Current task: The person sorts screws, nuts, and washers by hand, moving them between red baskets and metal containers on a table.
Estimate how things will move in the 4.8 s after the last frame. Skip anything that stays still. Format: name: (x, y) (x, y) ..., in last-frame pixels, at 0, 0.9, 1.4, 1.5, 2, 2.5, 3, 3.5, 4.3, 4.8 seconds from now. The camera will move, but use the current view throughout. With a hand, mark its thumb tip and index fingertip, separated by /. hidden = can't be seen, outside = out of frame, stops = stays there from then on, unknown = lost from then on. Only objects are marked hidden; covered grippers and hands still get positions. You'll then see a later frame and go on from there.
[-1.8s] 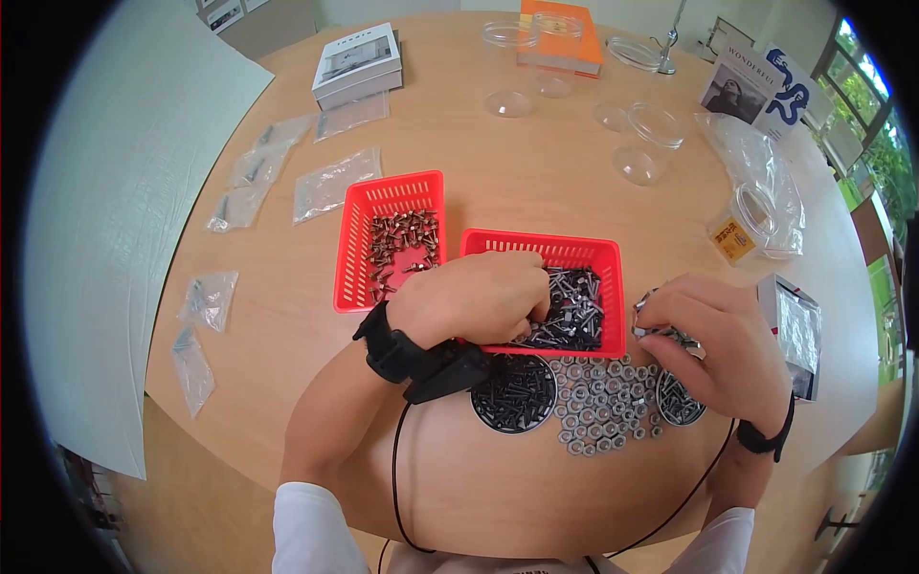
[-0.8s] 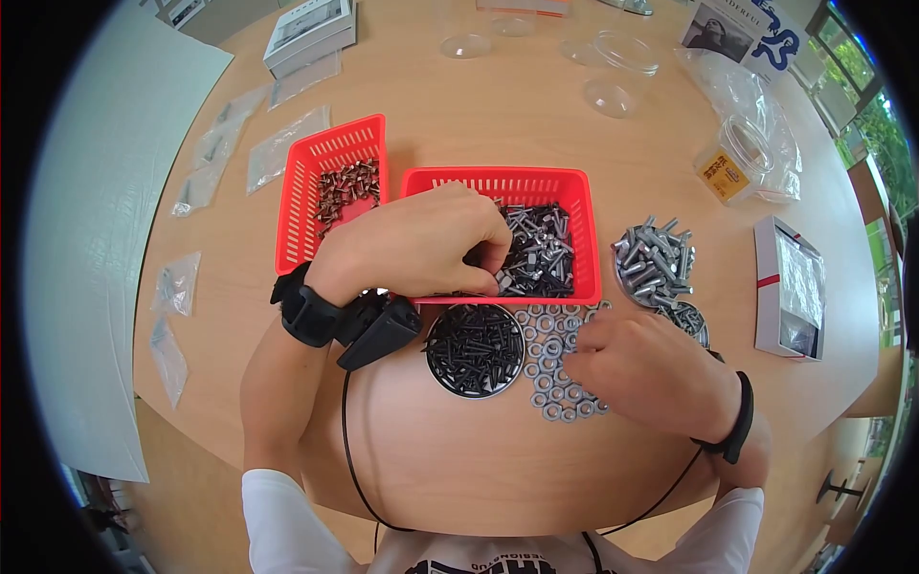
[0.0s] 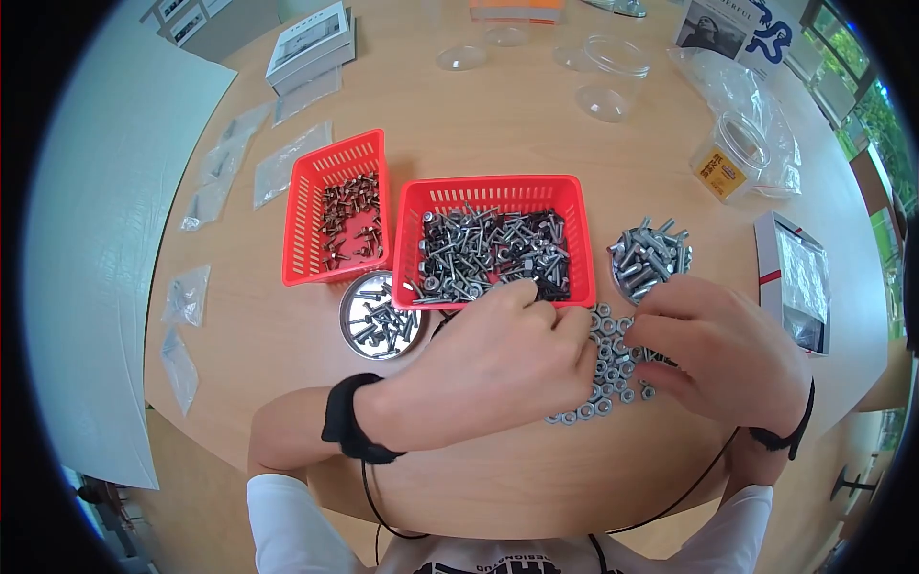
silver hex nut: hidden hidden hidden hidden hidden hidden hidden (520, 246) (527, 241) (631, 318)
left hand: (536, 361)/(535, 357) (471, 284)/(488, 255) (472, 263)/(473, 257) (473, 258)/(474, 253) (465, 267)/(474, 248) (467, 270)/(477, 250) (479, 267)/(478, 247) (474, 251)/(469, 231) (484, 266)/(481, 238) (566, 336)/(575, 318)
right hand: (650, 380)/(643, 349) (632, 334)/(622, 305) (532, 269)/(529, 266) (533, 265)/(532, 266) (533, 264)/(529, 265) (528, 267)/(525, 258) (530, 259)/(523, 246) (536, 256)/(534, 234) (534, 246)/(527, 215) (638, 338)/(646, 313)

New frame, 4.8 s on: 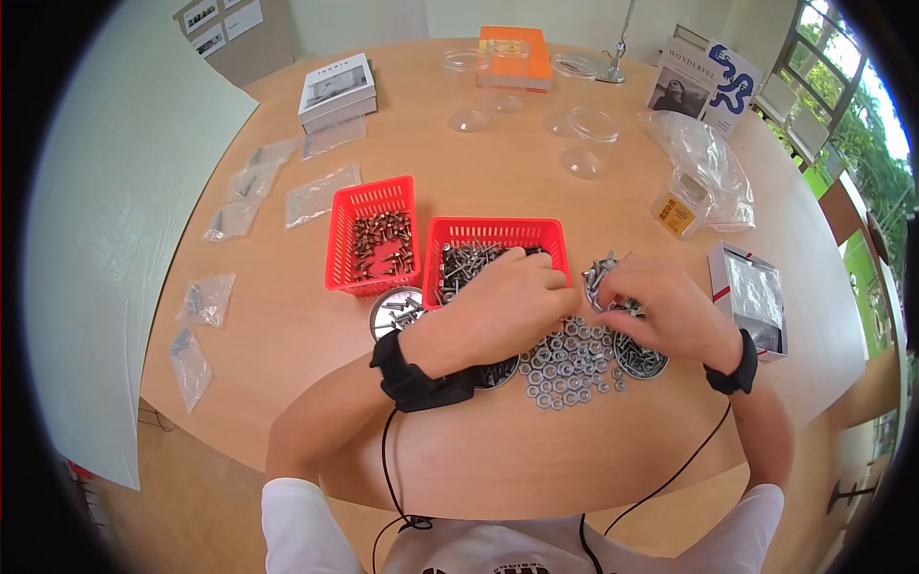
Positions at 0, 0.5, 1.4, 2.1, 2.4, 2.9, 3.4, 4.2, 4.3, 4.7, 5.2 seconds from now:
left hand: (553, 328)/(560, 313) (575, 352)/(567, 350) (490, 288)/(498, 275) (488, 293)/(490, 281) (485, 294)/(485, 283) (467, 264)/(459, 249) (441, 235)/(436, 223) (461, 251)/(458, 252) (459, 250)/(458, 251) (460, 249)/(459, 249) (450, 255)/(452, 253)
right hand: (605, 323)/(609, 304) (596, 395)/(599, 384) (523, 272)/(520, 269) (523, 279)/(520, 275) (521, 280)/(521, 274) (519, 281)/(504, 276) (509, 278)/(497, 278) (517, 272)/(507, 256) (521, 269)/(512, 254) (537, 263)/(523, 250) (596, 338)/(591, 324)

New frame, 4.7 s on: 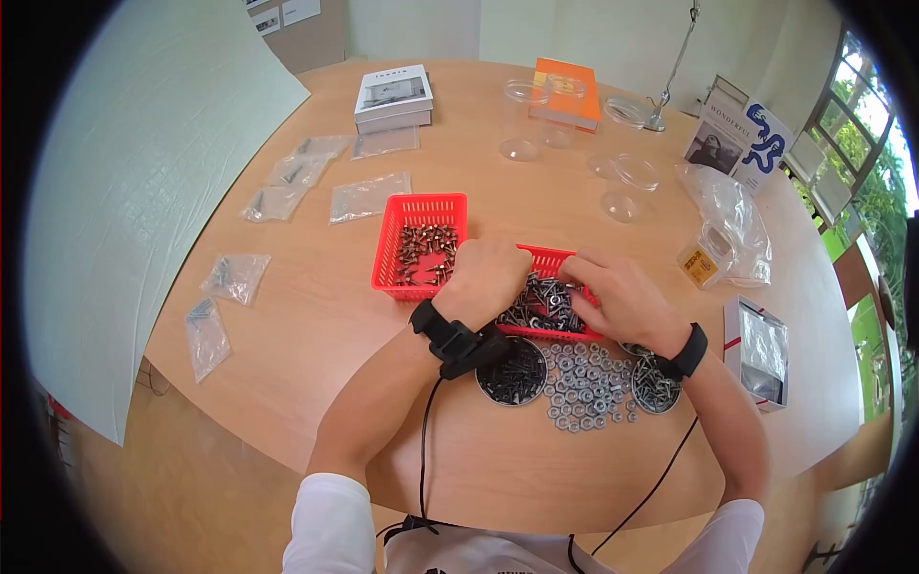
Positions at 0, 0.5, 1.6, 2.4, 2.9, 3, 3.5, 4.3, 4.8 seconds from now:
left hand: (506, 271)/(504, 271) (495, 275)/(497, 274) (606, 366)/(619, 350) (563, 401)/(570, 394) (521, 288)/(528, 274) (516, 282)/(519, 271) (506, 280)/(506, 279) (518, 294)/(519, 291) (504, 296)/(509, 286)
right hand: (579, 294)/(568, 280) (621, 368)/(619, 355) (627, 371)/(629, 365) (601, 397)/(602, 385) (617, 332)/(611, 324) (602, 312)/(597, 306) (579, 311)/(565, 306) (573, 308)/(569, 304) (548, 322)/(539, 316)

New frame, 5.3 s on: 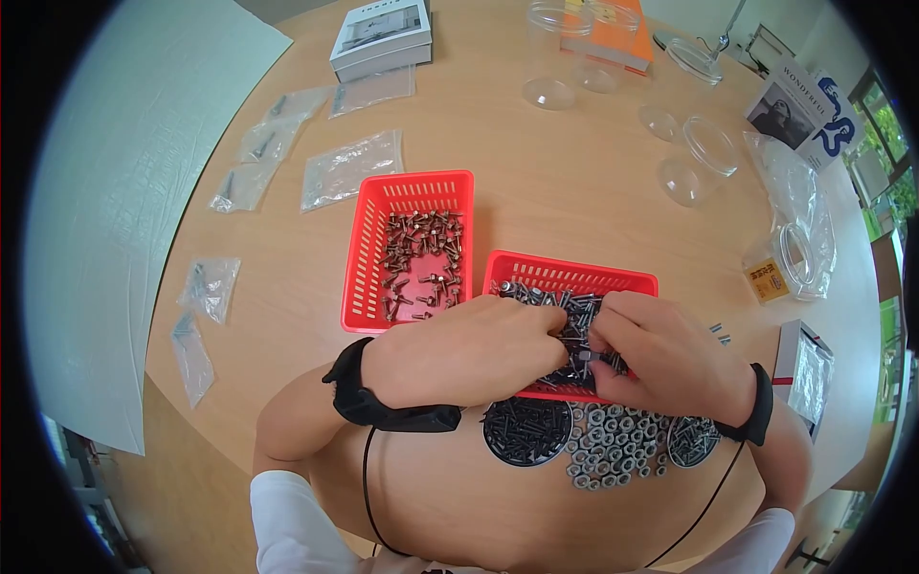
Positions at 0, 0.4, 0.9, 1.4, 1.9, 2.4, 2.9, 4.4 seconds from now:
small bunch of silver nuts: (586, 354) (597, 360) hidden hidden hidden (563, 346) (588, 342) hidden
left hand: (520, 369)/(549, 360) (522, 364)/(543, 357) (517, 365)/(540, 357) (510, 351)/(531, 342) (502, 354)/(503, 344) (517, 352)/(520, 340) (514, 351)/(522, 334) (593, 458)/(598, 445)
right hand: (600, 370)/(608, 350) (607, 372)/(611, 358) (601, 372)/(593, 351) (588, 377)/(581, 367) (565, 375)/(559, 360) (568, 368)/(575, 341) (587, 352)/(596, 318) (660, 464)/(662, 440)

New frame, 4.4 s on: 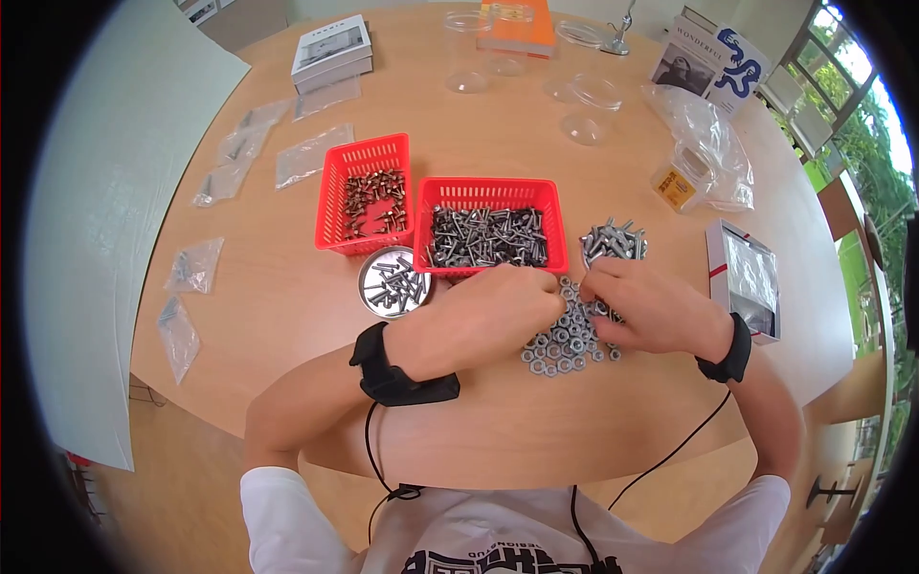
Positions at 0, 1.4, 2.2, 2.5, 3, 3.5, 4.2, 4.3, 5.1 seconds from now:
left hand: (535, 324)/(537, 314) (532, 369)/(542, 361) (427, 248)/(426, 242) (425, 248)/(429, 239) (426, 245)/(429, 235) (430, 223)/(443, 221) (445, 214)/(446, 214) (447, 216)/(447, 214) (446, 227)/(463, 216)
right hand: (600, 322)/(593, 298) (582, 376)/(591, 368) (489, 228)/(479, 220) (483, 220)/(476, 217) (485, 222)/(481, 214) (512, 225)/(503, 217) (505, 235)/(509, 223) (504, 232)/(509, 221) (515, 226)/(513, 211)

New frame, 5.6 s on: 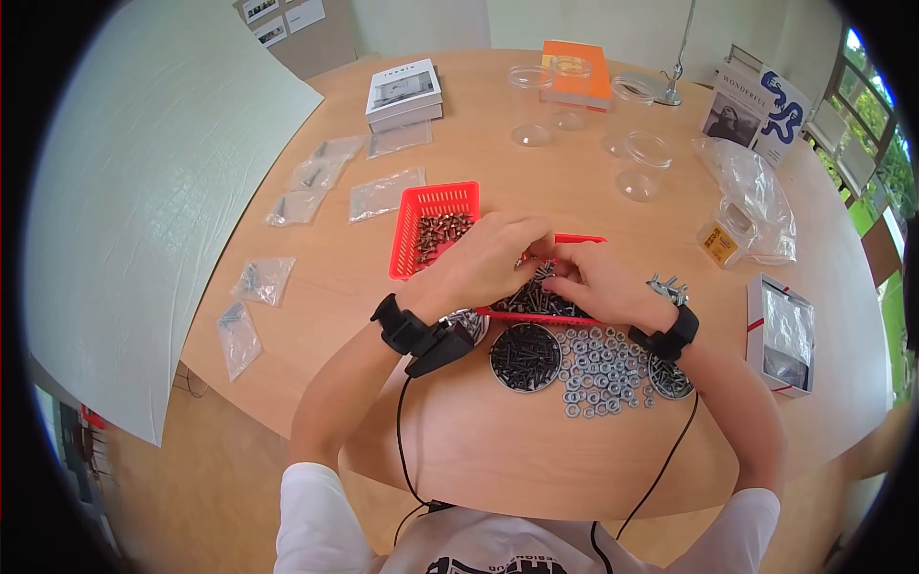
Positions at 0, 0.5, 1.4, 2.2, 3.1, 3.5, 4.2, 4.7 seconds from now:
left hand: (536, 264)/(544, 249) (497, 280)/(500, 280) (494, 294)/(498, 286) (498, 305)/(504, 303) (496, 288)/(504, 285) (497, 259)/(507, 255) (483, 210)/(489, 203) (476, 210)/(480, 205)
right hand: (549, 284)/(543, 264) (551, 288)/(549, 280) (549, 296)/(551, 284) (619, 322)/(616, 307) (611, 342)/(610, 327) (548, 293)/(543, 286) (495, 293)/(503, 280) (516, 278)/(516, 273)

